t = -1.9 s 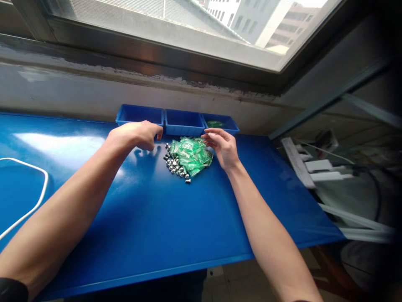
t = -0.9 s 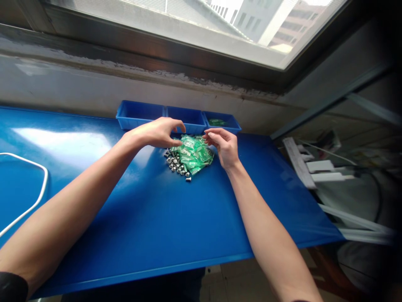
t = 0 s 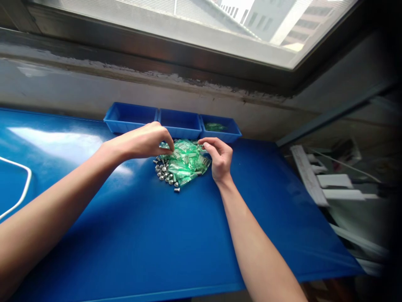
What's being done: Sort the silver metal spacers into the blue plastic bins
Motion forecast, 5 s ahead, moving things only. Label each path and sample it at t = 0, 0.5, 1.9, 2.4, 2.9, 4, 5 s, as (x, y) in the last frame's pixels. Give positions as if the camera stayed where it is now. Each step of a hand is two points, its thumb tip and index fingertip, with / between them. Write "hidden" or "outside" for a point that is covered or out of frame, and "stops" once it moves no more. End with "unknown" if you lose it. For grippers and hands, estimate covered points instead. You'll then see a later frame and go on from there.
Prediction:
small green plastic bag: (180, 148) (192, 146) (219, 127) (219, 127) hidden hidden hidden
small green plastic bag: hidden hidden (194, 150) (189, 136) (201, 141) (211, 125) (211, 125)
left hand: (171, 152)/(175, 153) (190, 146)/(186, 146) (189, 152)/(198, 144) (191, 138)/(197, 135) (203, 133)/(198, 130) (186, 151)/(188, 152) (193, 167)/(199, 147)
right hand: (205, 142)/(199, 142) (201, 143)/(195, 143) (225, 135)/(220, 132) (220, 138)/(219, 130) (214, 139)/(209, 137) (213, 136)/(203, 139) (221, 133)/(207, 137)

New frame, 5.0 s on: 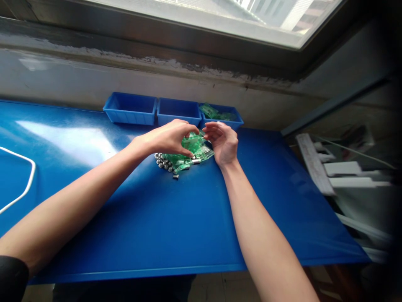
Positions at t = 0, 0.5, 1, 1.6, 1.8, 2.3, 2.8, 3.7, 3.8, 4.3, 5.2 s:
small green plastic bag: (193, 143) (203, 127) (211, 113) (215, 113) (215, 113) (215, 113) (215, 113) hidden hidden hidden hidden
small green plastic bag: hidden hidden hidden hidden hidden (194, 146) (192, 140) (204, 119) (213, 109) (216, 111) (216, 111)
small green plastic bag: hidden hidden hidden hidden hidden hidden hidden (172, 146) (172, 146) (172, 142) (161, 144)
left hand: (192, 155)/(199, 136) (208, 127)/(201, 123) (201, 124)/(198, 120) (198, 157)/(202, 152) (197, 154)/(202, 149) (193, 147)/(203, 145) (190, 148)/(195, 135) (201, 125)/(194, 115) (195, 130)/(190, 124) (179, 145)/(184, 135) (174, 139)/(184, 128)
right hand: (220, 119)/(207, 125) (213, 123)/(207, 121) (222, 121)/(214, 117) (223, 123)/(224, 105) (228, 122)/(222, 115) (207, 126)/(203, 130) (208, 126)/(203, 130) (216, 122)/(210, 123) (221, 120)/(215, 115) (219, 123)/(214, 118) (216, 123)/(209, 121)

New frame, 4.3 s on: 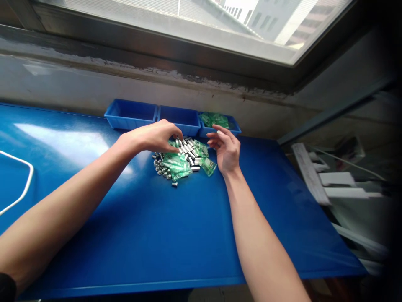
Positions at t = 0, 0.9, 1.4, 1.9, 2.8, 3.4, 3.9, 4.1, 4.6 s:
small green plastic bag: (171, 149) (160, 151) (197, 135) (215, 116) (215, 120) (215, 123) (215, 123) hidden hidden
small green plastic bag: (177, 162) (177, 162) (177, 162) (177, 162) (177, 162) (181, 160) (185, 138) (198, 127) (221, 116)
left hand: (178, 151)/(183, 142) (173, 147)/(183, 135) (200, 128)/(198, 120) (195, 133)/(197, 134) (192, 140)/(190, 142) (177, 171)/(182, 155) (181, 143)/(183, 142) (195, 134)/(193, 131) (191, 135)/(191, 134)
right hand: (218, 131)/(213, 126) (214, 131)/(208, 130) (202, 135)/(204, 129) (218, 118)/(229, 114) (204, 121)/(205, 116) (200, 138)/(197, 140) (204, 136)/(200, 138) (200, 138)/(203, 129) (224, 118)/(221, 115)

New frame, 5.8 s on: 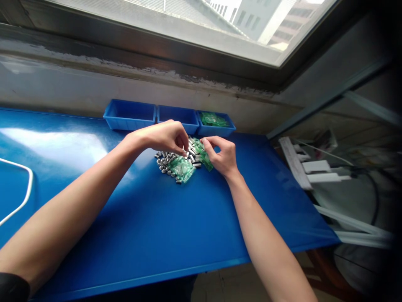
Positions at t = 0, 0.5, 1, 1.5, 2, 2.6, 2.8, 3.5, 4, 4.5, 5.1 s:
small green plastic bag: (183, 169) (188, 167) (204, 135) (211, 119) (211, 119) hidden hidden hidden hidden hidden hidden
small green plastic bag: (199, 147) (199, 147) (199, 147) (199, 147) (200, 147) (207, 138) (204, 137) (212, 122) stops
small green plastic bag: (207, 163) (207, 163) (207, 163) (207, 163) (207, 163) (207, 163) (207, 163) (207, 163) (207, 160) (216, 148) (204, 140)
left hand: (185, 156)/(184, 153) (184, 167)/(187, 159) (202, 136)/(196, 133) (200, 142)/(200, 141) (192, 139)/(195, 137) (205, 135)/(199, 136) (205, 133)/(197, 133) (198, 137)/(197, 138) (196, 138)/(196, 138) (202, 140)/(198, 141) (202, 138)/(197, 140)
right hand: (203, 139)/(200, 143) (203, 139)/(199, 143) (212, 133)/(203, 129) (220, 124)/(216, 118) (194, 149)/(194, 135) (201, 138)/(211, 121) (204, 134)/(208, 126) (211, 125)/(211, 116) (199, 163)/(204, 152) (209, 146)/(212, 143) (205, 142)/(207, 139)

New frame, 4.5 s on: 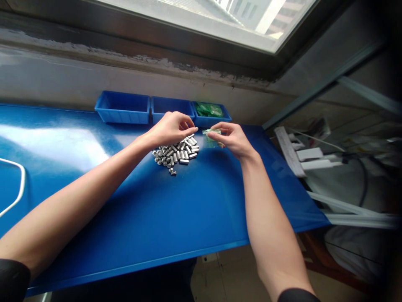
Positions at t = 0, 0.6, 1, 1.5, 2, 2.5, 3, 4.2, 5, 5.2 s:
small green plastic bag: (212, 138) (199, 130) (221, 107) (207, 108) stops
left hand: (198, 130)/(194, 132) (198, 128)/(193, 130) (191, 127)/(189, 129) (190, 128)/(189, 131) (190, 129)/(189, 131) (181, 128)/(182, 129) (157, 136)/(161, 131) (157, 128)/(159, 112) (166, 149)/(170, 133) (165, 147)/(170, 133)
right hand: (205, 136)/(208, 134) (201, 132)/(203, 129) (223, 107)/(222, 106) (210, 111)/(211, 108) (214, 111)/(219, 103) (194, 112)/(188, 115) (194, 117)/(187, 125) (179, 125)/(176, 127) (185, 117)/(182, 129) (186, 116)/(182, 129)

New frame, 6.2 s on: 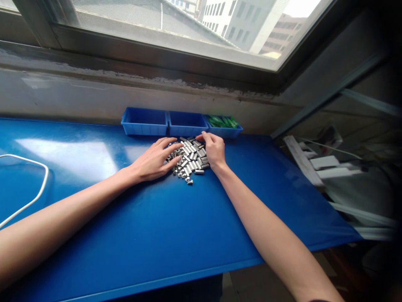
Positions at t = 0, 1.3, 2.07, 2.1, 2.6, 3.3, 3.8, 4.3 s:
handful of small silver metal parts: hidden (172, 162) (163, 152) (162, 152) (157, 150) (148, 147) hidden hidden
left hand: (181, 159)/(183, 146) (176, 175)/(191, 148) (178, 162)/(173, 139) (177, 161)/(171, 140) (169, 154)/(164, 152) (167, 147)/(165, 143) (153, 119)/(152, 118) (160, 146)/(162, 147)
right hand: (203, 130)/(196, 140) (203, 130)/(196, 140) (193, 136)/(190, 138) (193, 136)/(190, 138) (191, 137)/(187, 141) (191, 141)/(188, 141) (192, 141)/(189, 141) (196, 142)/(193, 138)

